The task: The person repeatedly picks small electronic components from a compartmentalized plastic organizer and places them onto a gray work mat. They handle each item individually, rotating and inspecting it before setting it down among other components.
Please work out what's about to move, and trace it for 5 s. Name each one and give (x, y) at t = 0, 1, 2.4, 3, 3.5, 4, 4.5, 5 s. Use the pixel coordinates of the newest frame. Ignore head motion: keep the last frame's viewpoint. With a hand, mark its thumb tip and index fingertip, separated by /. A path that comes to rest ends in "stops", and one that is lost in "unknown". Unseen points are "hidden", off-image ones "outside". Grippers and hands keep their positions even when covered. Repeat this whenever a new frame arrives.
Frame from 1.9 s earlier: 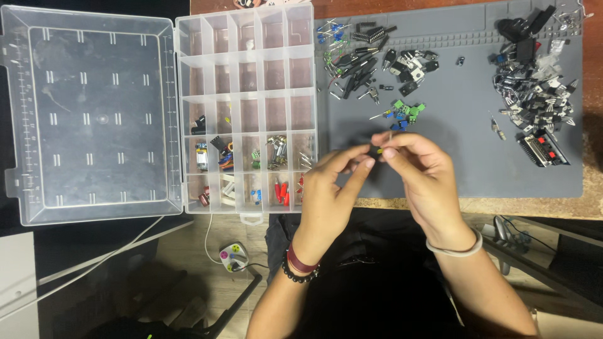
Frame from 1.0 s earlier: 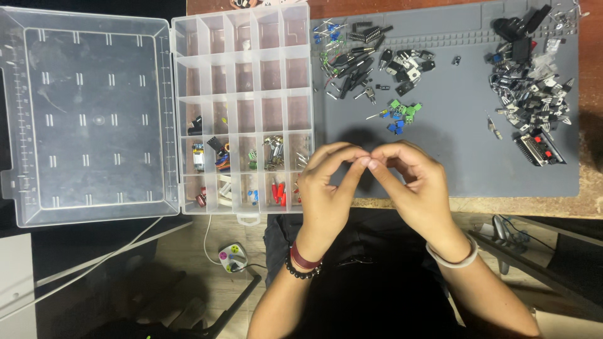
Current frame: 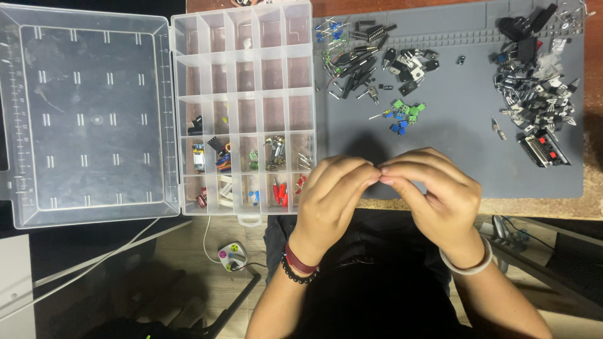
right hand: (382, 172)/(381, 170) (395, 175)/(398, 175) (388, 164)/(389, 164) (380, 178)/(379, 174) (381, 167)/(378, 164) (381, 174)/(374, 183) (387, 167)/(383, 173) (375, 175)/(377, 168)

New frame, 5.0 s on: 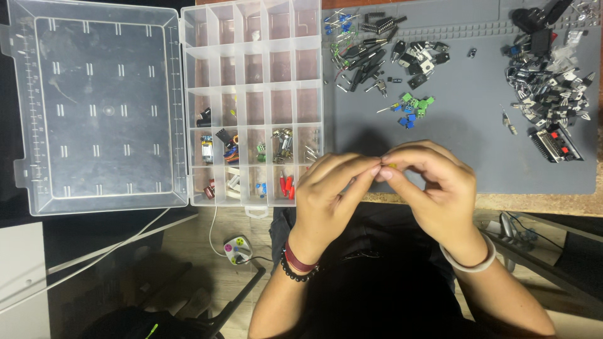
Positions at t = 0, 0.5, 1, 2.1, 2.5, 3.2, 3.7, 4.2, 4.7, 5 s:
yellow LED with wire legs: (390, 166) (382, 175) (379, 175) (408, 170) (403, 164) (401, 153) (384, 162) (386, 172) (382, 178) (379, 179)
left hand: (378, 168)/(382, 163) (373, 172)/(382, 167) (364, 174)/(368, 172) (387, 179)/(391, 176) (387, 167)/(389, 162) (363, 156)/(366, 138) (376, 168)/(381, 158) (376, 177)/(381, 168) (363, 181)/(374, 174) (368, 182)/(376, 174)
right hand: (383, 167)/(385, 160) (387, 172)/(383, 168) (386, 179)/(386, 168) (400, 172)/(397, 169) (389, 166)/(388, 160) (387, 152)/(386, 150) (383, 159)/(379, 160) (396, 172)/(394, 168) (390, 180)/(408, 166) (385, 176)/(386, 172)

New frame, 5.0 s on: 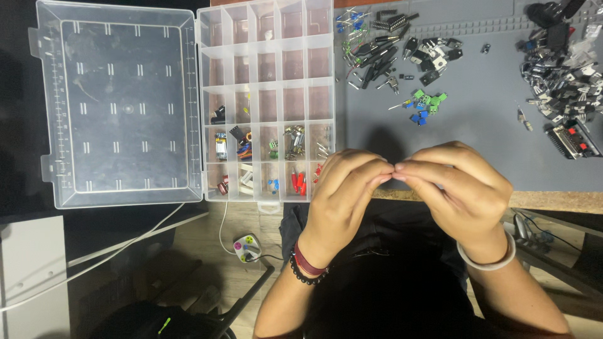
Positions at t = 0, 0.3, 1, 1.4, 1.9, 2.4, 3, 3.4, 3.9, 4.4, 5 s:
yellow LED with wire legs: (393, 172) (393, 172) (392, 177) (390, 178) (391, 177) (357, 151) (241, 110) stops
yellow LED with wire legs: (404, 104) (404, 104) (404, 104) (404, 104) (404, 104) (404, 104) (404, 104) (404, 104) (402, 104) (400, 105) (404, 121)
left hand: (382, 175)/(390, 168) (379, 176)/(390, 169) (378, 181)/(390, 174) (375, 180)/(383, 170) (381, 175)/(386, 172) (350, 160)/(351, 153) (234, 109)/(229, 105) (253, 134)/(253, 129) (378, 187)/(381, 184) (386, 177)/(392, 174) (380, 154)/(379, 135)
right hand: (398, 170)/(400, 167) (397, 168)/(406, 168) (400, 176)/(399, 174) (394, 177)/(409, 170) (393, 176)/(399, 175) (428, 152)/(438, 156) (436, 142)/(444, 147) (434, 124)/(438, 127) (388, 92)/(389, 91) (404, 108)/(404, 107) (411, 125)/(400, 116)

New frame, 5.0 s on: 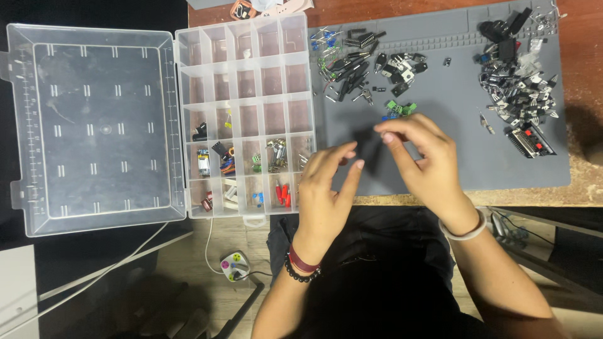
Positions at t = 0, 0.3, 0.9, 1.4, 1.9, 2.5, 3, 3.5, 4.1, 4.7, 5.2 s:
yellow LED with wire legs: (380, 130) (382, 144) (366, 156) (367, 168) (363, 167) (359, 171) (358, 179) (362, 176) (372, 171) (363, 161) (375, 160)
left hand: (360, 162)/(357, 145) (363, 165)/(361, 148) (359, 165)/(363, 155) (361, 170)/(362, 164) (359, 170)/(364, 165) (354, 171)/(359, 166) (353, 178)/(361, 172) (353, 179)/(359, 171) (362, 175)/(370, 169) (358, 170)/(363, 158) (370, 168)/(377, 176)
right hand: (387, 134)/(376, 126) (387, 140)/(384, 140) (373, 159)/(368, 149) (370, 163)/(372, 151) (367, 160)/(375, 162) (367, 166)/(367, 164) (369, 171)/(367, 172) (365, 180)/(371, 170) (383, 162)/(370, 170) (366, 167)/(359, 162) (383, 169)/(368, 164)

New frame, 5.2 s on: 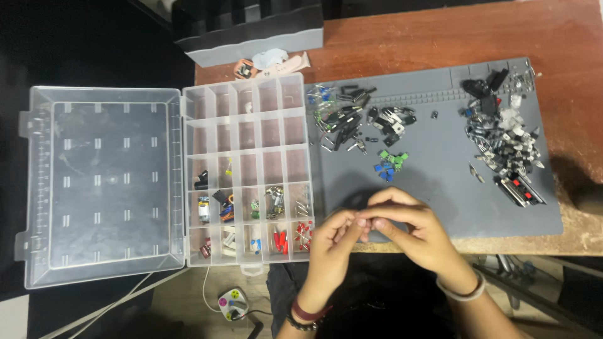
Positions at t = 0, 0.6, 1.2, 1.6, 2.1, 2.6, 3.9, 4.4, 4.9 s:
yellow LED with wire legs: (366, 218) (385, 216) (371, 222) (377, 220) (378, 220) (367, 228) (388, 216) (398, 214) (392, 216)
left hand: (363, 219)/(370, 226) (383, 224)/(386, 221) (370, 228)/(377, 238) (378, 229)/(379, 224) (375, 231)/(375, 226) (364, 238)/(362, 228) (386, 224)/(381, 211) (385, 218)/(386, 215) (386, 217)/(392, 211)
right hand: (375, 222)/(361, 216) (389, 216)/(385, 217) (375, 223)/(372, 223) (380, 221)/(378, 218) (379, 216)/(377, 216) (373, 223)/(366, 224) (388, 213)/(388, 212) (392, 215)/(391, 210) (395, 212)/(393, 211)

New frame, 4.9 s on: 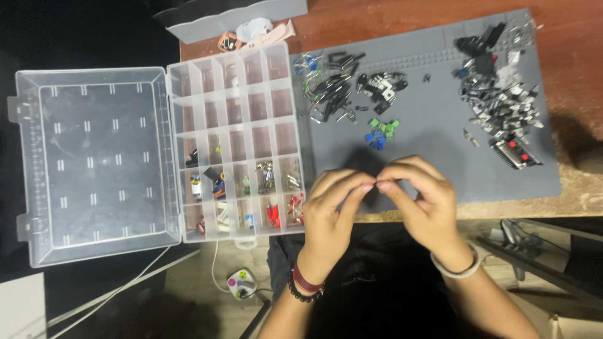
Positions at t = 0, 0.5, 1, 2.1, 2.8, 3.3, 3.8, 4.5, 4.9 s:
yellow LED with wire legs: (376, 183) (377, 184) (374, 184) (353, 194) (338, 196) (317, 205) (316, 199) (320, 191) (212, 145)
left hand: (368, 183)/(374, 177) (366, 183)/(371, 184) (368, 189)/(372, 185) (348, 194)/(352, 188) (332, 199)/(330, 196) (313, 207)/(312, 205) (312, 201)/(313, 198) (310, 194)/(310, 194) (203, 151)/(201, 149)
right hand: (379, 179)/(377, 178) (374, 181)/(376, 177) (376, 180)/(374, 182) (356, 194)/(355, 187) (345, 192)/(345, 191) (319, 204)/(320, 201) (319, 195)/(316, 197) (343, 196)/(343, 180) (387, 181)/(385, 179)

